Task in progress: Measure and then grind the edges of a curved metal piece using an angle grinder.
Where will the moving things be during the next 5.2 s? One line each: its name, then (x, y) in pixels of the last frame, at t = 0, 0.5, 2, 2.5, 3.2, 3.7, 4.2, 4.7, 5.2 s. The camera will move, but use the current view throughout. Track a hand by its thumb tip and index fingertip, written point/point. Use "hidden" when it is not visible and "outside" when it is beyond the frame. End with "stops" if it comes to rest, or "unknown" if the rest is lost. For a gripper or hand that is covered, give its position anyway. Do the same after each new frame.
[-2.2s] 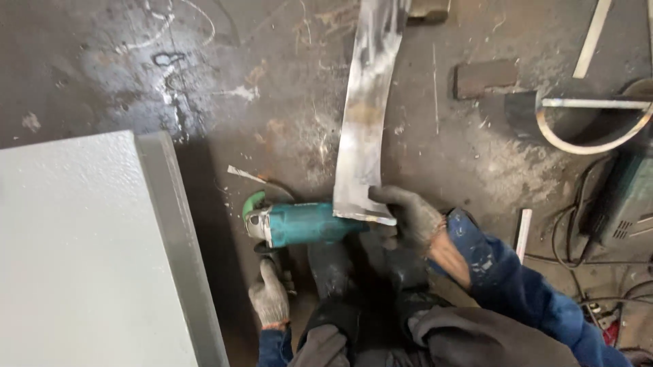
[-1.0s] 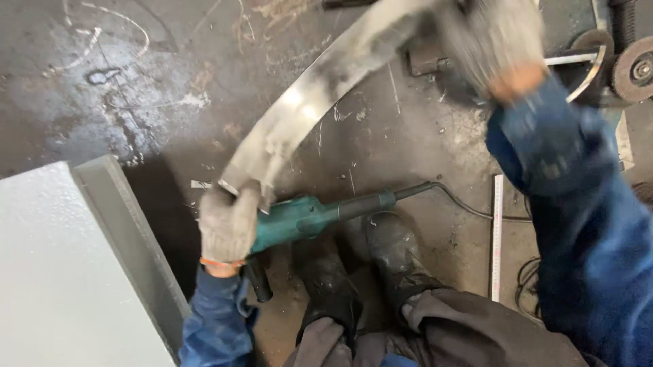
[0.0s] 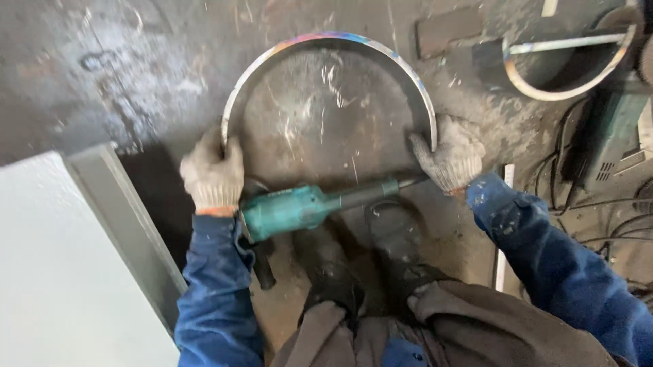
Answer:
curved semicircular steel band: (329, 39) (323, 28) (340, 17) (337, 13) (333, 24) (331, 17) (330, 15) (333, 23) (328, 24)
left hand: (231, 136)/(221, 124) (225, 123)/(216, 126) (233, 107)/(231, 113) (235, 109)/(231, 119) (234, 101)/(229, 112) (236, 98)/(231, 112) (236, 104)/(228, 111) (238, 101)/(229, 113) (203, 106)/(211, 107)
right hand: (413, 136)/(431, 123) (427, 137)/(433, 121) (438, 109)/(437, 105) (436, 108)/(440, 103) (406, 53)/(407, 33) (379, 56)/(365, 15) (378, 62)/(378, 22) (385, 45)/(369, 15) (403, 65)/(389, 46)

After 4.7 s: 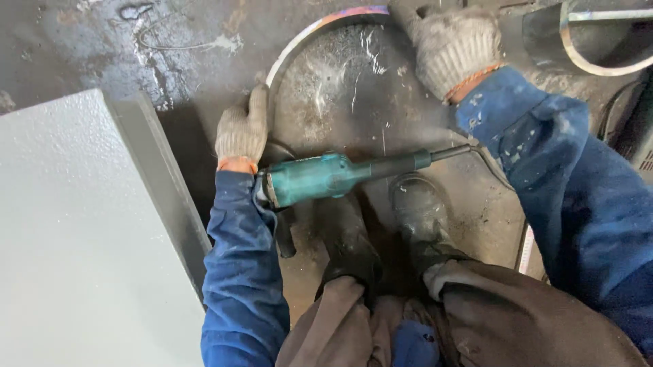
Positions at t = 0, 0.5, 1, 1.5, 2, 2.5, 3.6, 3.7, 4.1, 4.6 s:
curved semicircular steel band: (362, 13) (357, 16) (330, 12) (361, 8) (377, 18) (376, 5) outside outside outside outside
left hand: (263, 94)/(255, 107) (229, 98)/(237, 100) (244, 117)/(237, 98) (247, 108)/(245, 98) (266, 105)/(260, 105) (270, 105)/(256, 117) (250, 97)/(240, 114) (252, 99)/(244, 115) (272, 97)/(262, 108) (273, 97)/(259, 101)
right hand: (417, 36)/(401, 4) (435, 58)/(422, 38) (421, 36)/(410, 3) (422, 46)/(435, 29) (479, 99)/(488, 52) (466, 72)/(476, 42) (451, 306)/(444, 278) (440, 316)/(433, 288) (420, 340)/(418, 305) (422, 352)/(423, 323)

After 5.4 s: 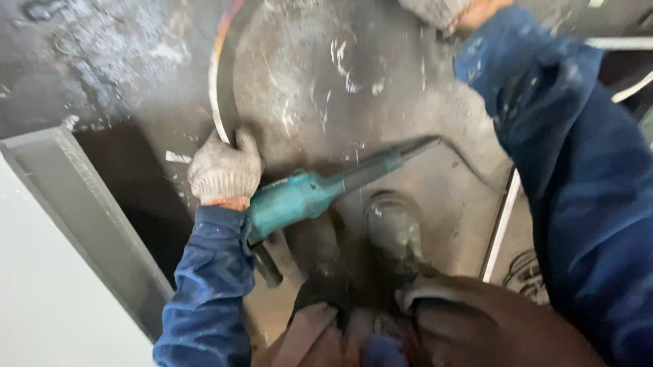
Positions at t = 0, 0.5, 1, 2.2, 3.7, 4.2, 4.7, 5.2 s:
curved semicircular steel band: (237, 12) (230, 18) (242, 22) (95, 3) (145, 128) stops
teal angle grinder with green disc: (292, 200) (292, 200) (292, 200) (292, 200) (322, 199) (288, 143) (281, 137) (266, 143)
left hand: (241, 125)/(233, 135) (245, 153)/(245, 127) (251, 133)/(236, 153) (299, 131)/(334, 141) (294, 249)/(284, 239) (275, 200)/(269, 190) (267, 186)/(257, 172) (261, 191)/(262, 185)
right hand: (455, 250)/(447, 229) (366, 23)/(363, 16) (360, 7)/outside (336, 142)/(314, 95) (440, 210)/(411, 134) (414, 129)/(399, 61) (397, 127)/(372, 36) (373, 138)/(352, 49)

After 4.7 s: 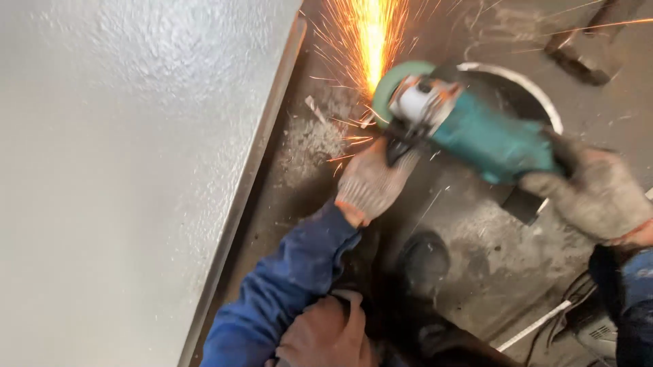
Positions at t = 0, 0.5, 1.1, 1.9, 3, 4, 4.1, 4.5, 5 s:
teal angle grinder with green disc: (480, 137) (482, 134) (472, 140) (489, 125) (486, 138) (466, 147) (487, 134) (489, 134) (492, 137)
left hand: (420, 153)/(401, 136) (416, 152)/(400, 147) (414, 161)/(396, 153) (421, 154)/(401, 145) (419, 159)/(399, 146) (408, 166)/(394, 153) (419, 158)/(398, 147) (417, 169)/(418, 151) (434, 153)/(417, 139)
right hand: (519, 189)/(547, 130) (523, 184)/(539, 128) (512, 188)/(529, 130) (534, 178)/(548, 127) (522, 187)/(539, 131) (507, 198)/(527, 137) (527, 188)/(542, 132) (526, 187)/(543, 131) (531, 196)/(556, 138)

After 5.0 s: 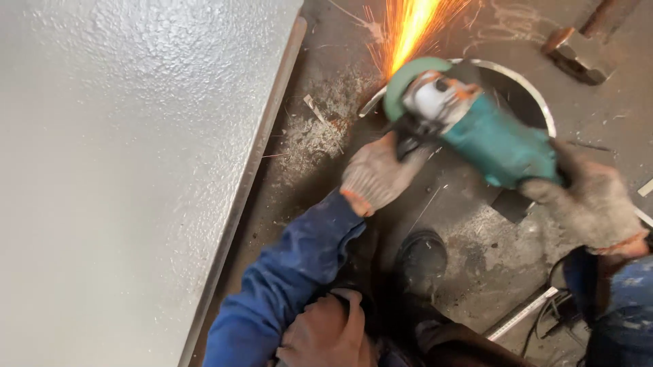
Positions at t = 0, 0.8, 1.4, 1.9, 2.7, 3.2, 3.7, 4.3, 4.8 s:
teal angle grinder with green disc: (486, 137) (448, 151) (452, 147) (429, 157) (447, 154) (470, 145) (462, 146) (435, 159) (483, 139)
left hand: (428, 153)/(411, 138) (394, 155)/(376, 149) (399, 146)/(393, 134) (383, 160)/(370, 151) (397, 159)/(386, 145) (410, 153)/(391, 142) (408, 156)/(397, 140) (387, 165)/(381, 149) (428, 143)/(412, 129)
right hand: (524, 195)/(548, 137) (479, 197)/(504, 150) (481, 200)/(506, 161) (453, 206)/(478, 165) (478, 202)/(501, 156) (495, 195)/(516, 151) (489, 203)/(517, 149) (465, 205)/(491, 153) (506, 192)/(530, 144)

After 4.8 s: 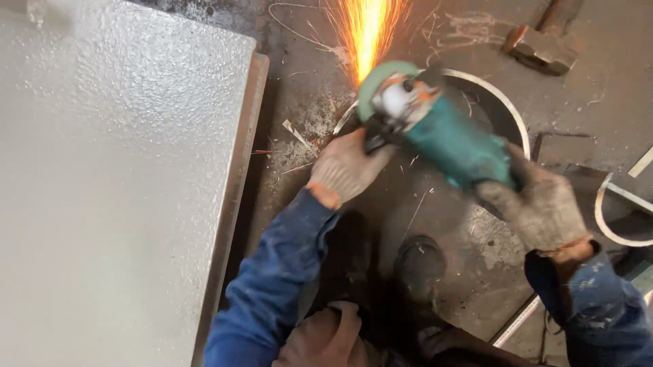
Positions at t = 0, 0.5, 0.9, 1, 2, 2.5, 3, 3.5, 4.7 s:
teal angle grinder with green disc: (449, 141) (453, 137) (443, 140) (428, 145) (484, 141) (446, 143) (423, 148) (472, 144) (427, 169)
left hand: (395, 151)/(381, 138) (401, 146)/(391, 132) (383, 156)/(363, 147) (377, 162)/(357, 150) (429, 139)/(413, 122) (401, 139)/(386, 133) (386, 142)/(365, 135) (427, 129)/(412, 114) (378, 166)/(360, 159)
right hand: (478, 191)/(498, 139) (489, 191)/(520, 142) (474, 190)/(500, 138) (464, 194)/(486, 140) (501, 195)/(529, 163) (465, 198)/(496, 157) (442, 202)/(471, 168) (479, 197)/(512, 169) (445, 225)/(480, 183)

